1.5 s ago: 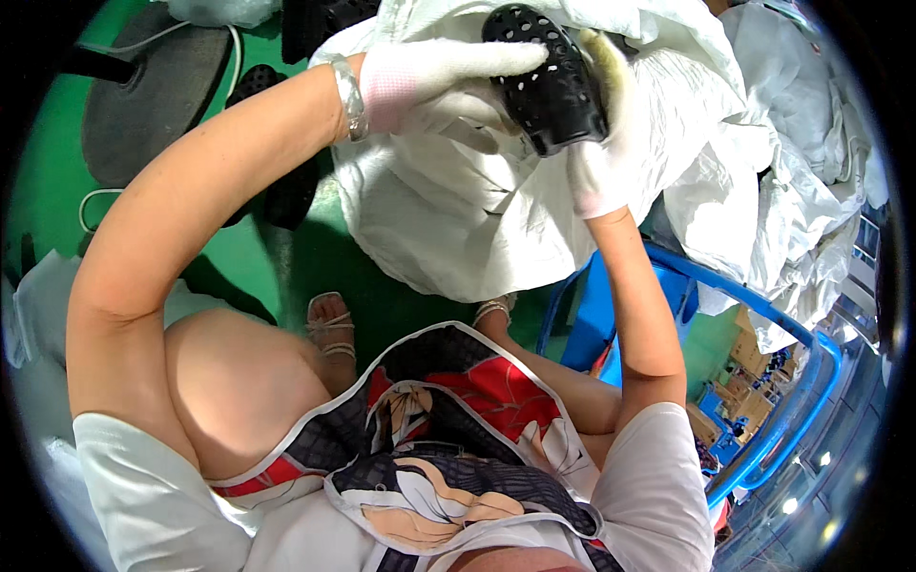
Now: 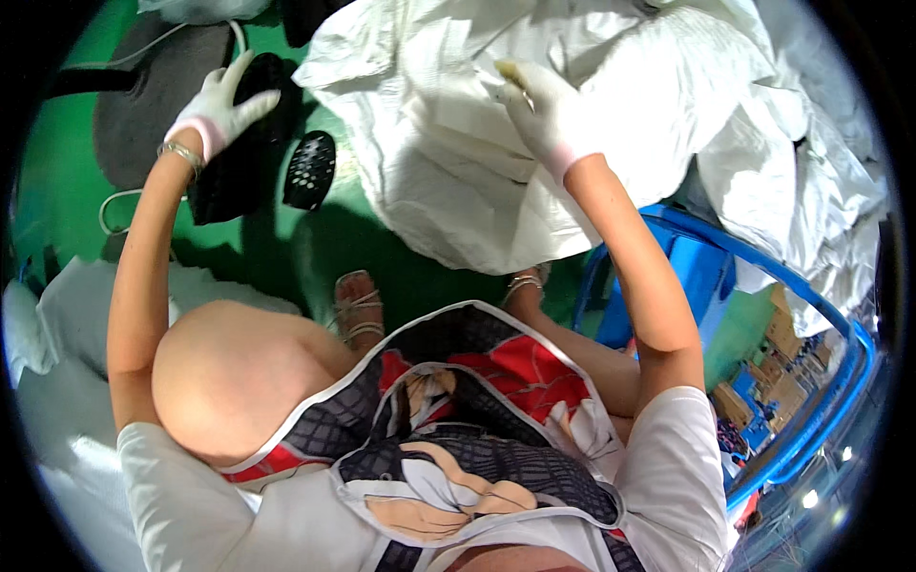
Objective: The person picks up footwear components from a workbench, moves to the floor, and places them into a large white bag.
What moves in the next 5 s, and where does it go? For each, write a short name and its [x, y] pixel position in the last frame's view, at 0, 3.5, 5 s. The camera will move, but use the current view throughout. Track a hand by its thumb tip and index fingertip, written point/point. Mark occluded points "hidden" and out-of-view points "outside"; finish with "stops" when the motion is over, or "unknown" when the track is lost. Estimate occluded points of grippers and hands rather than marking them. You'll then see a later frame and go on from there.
large white woven bag: [479, 150] [529, 79] [483, 125]
short stack of black shoe uppers: [236, 169] [213, 173] [213, 173]
black perforated shoe upper: hidden outside [271, 200]
right hand: [507, 87]/[502, 64] [681, 2]/outside [310, 157]/[309, 156]

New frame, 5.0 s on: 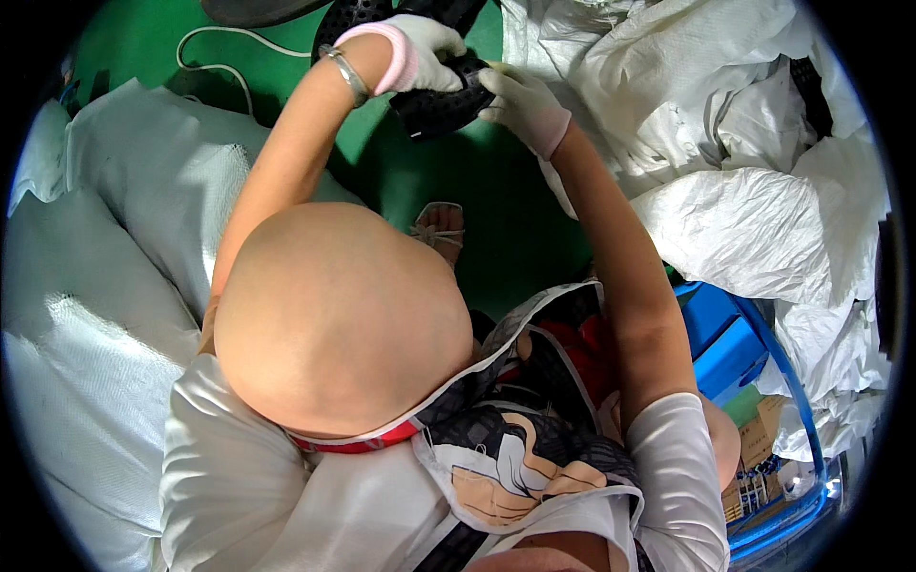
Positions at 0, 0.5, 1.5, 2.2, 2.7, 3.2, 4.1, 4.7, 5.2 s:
large white woven bag: [687, 150] [687, 150] [710, 128] [721, 118] [733, 105] [739, 160] [708, 54] stops
black perforated shoe upper: [441, 97] [469, 95] [458, 105] stops
stack of black shoe uppers: hidden hidden hidden hidden hidden [782, 166] [648, 62] outside outside
left hand: [450, 86]/[453, 48] [456, 129]/[433, 104] unknown
right hand: [482, 74]/[471, 72] [470, 85]/[493, 88] unknown

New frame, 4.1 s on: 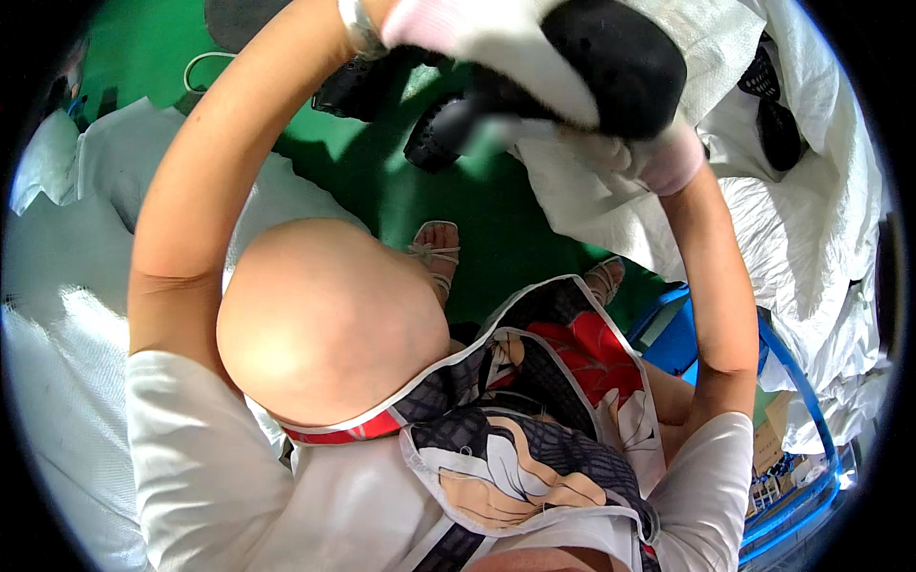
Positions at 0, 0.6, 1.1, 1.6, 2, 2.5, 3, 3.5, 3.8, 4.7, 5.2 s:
large white woven bag: [723, 179] [723, 179] [723, 179] [723, 179] [723, 179] [723, 179] [671, 70] [685, 71] [662, 57] [710, 140] [780, 190]
stack of black shoe uppers: [594, 69] [287, 10] [352, 31] outside outside outside outside outside stops
stack of black perforated shoe uppers: [424, 23] [424, 23] [417, 13] [409, 3] outside outside outside stops
left hand: [566, 118]/[625, 28] outside outside outside outside outside outside outside outside unknown
right hand: [590, 81]/[549, 78] [488, 27]/[487, 13] [367, 81]/[409, 18] [418, 43]/[406, 3] [436, 19]/outside [430, 19]/outside [524, 38]/[563, 62] [522, 47]/[551, 62] [567, 6]/outside [793, 110]/[790, 95] [747, 111]/[734, 108]

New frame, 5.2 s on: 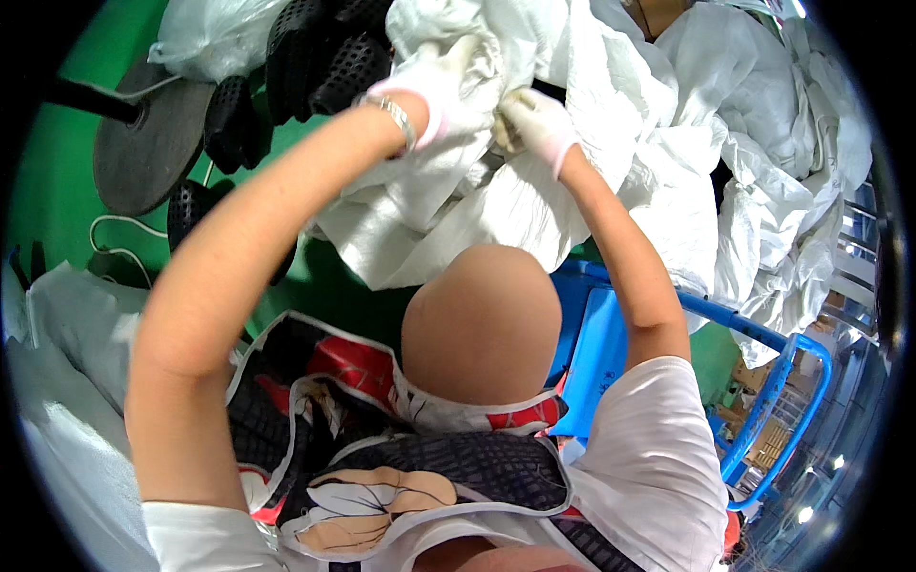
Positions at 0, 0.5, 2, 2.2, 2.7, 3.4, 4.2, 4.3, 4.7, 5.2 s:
large white woven bag: [479, 157] [505, 130] [404, 163] [422, 165] [468, 151] [498, 134] [501, 169] [488, 175] [478, 166] hidden
black perforated shoe upper: hidden hidden [209, 230] [150, 243] [269, 230] [316, 166] [302, 166] stops
left hand: [482, 121]/[468, 41] [481, 86]/[449, 15] [189, 212]/[184, 196] [129, 221]/[131, 212] [263, 209]/[265, 202] [323, 148]/[305, 151] [475, 82]/[457, 77] [444, 66]/[434, 79] outside unknown
right hand: [507, 103]/[501, 107] [602, 35]/[608, 41] [321, 169]/[322, 171] [353, 165]/[359, 165] [428, 181]/[440, 175] [447, 187]/[446, 182] [470, 110]/[459, 103] [476, 97]/[455, 92] [593, 13]/[597, 9] outside

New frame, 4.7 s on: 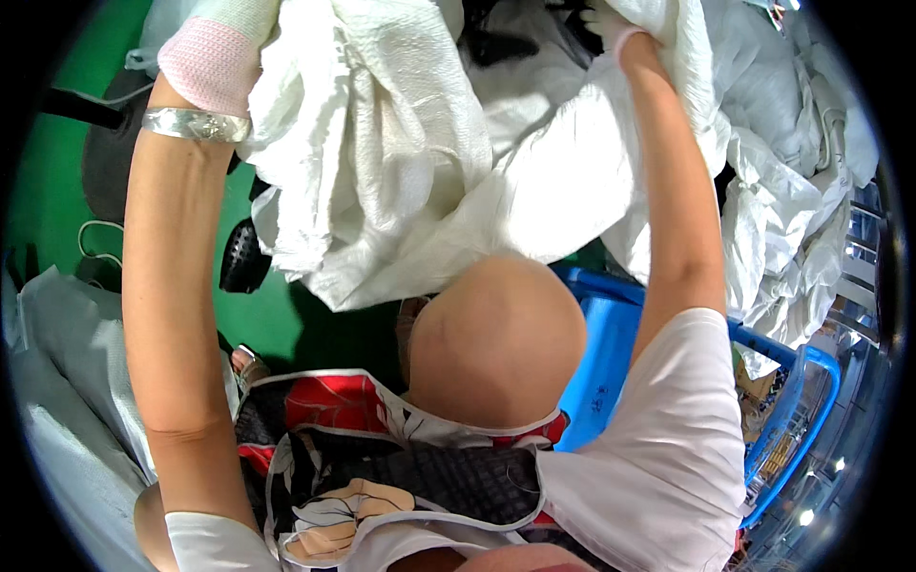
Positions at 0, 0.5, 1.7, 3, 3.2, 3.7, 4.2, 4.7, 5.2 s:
large white woven bag: [458, 164] hidden hidden [488, 147] [389, 159] stops
tall stack of black shoe uppers: hidden hidden hidden [681, 203] [649, 88] [58, 278] [96, 320] [137, 336] [187, 303]
right hand: [586, 2]/outside outside outside [646, 203]/[628, 149] [624, 119]/[518, 52] [150, 158]/[143, 163] [167, 109]/[151, 167] [200, 224]/[202, 241] [252, 228]/[269, 253]

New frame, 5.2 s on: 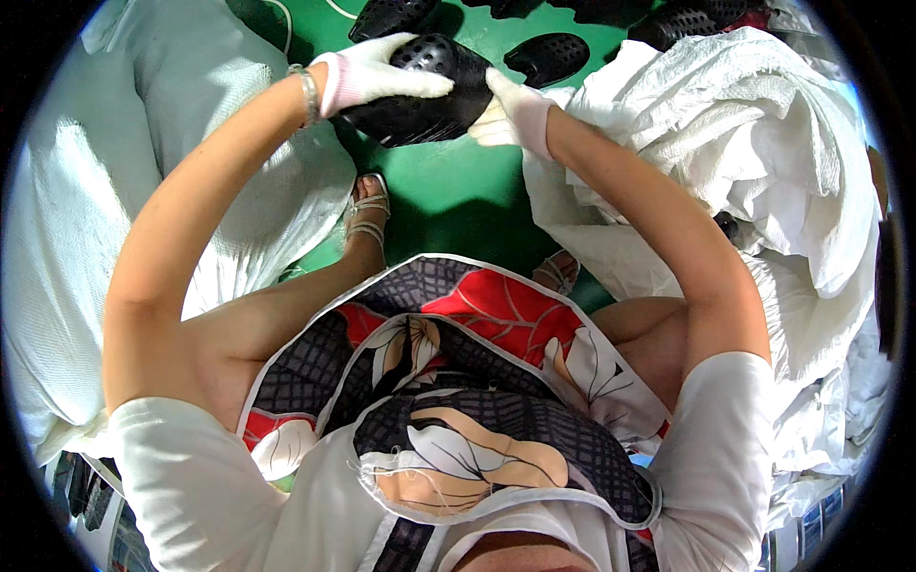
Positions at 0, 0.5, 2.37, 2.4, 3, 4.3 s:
black perforated shoe upper: [548, 59] [526, 58] [395, 13] [394, 13] [394, 11] hidden
tall stack of black shoe uppers: [418, 92] [443, 99] [439, 110] [439, 110] [439, 110] [437, 79]
left hand: [444, 93]/[431, 56] [477, 106]/[447, 47] outside outside [393, 16]/outside outside
right hand: [486, 73]/[475, 107] [521, 59]/[533, 49] [389, 43]/[381, 14] [395, 41]/[385, 13] [414, 20]/outside [404, 144]/[418, 82]

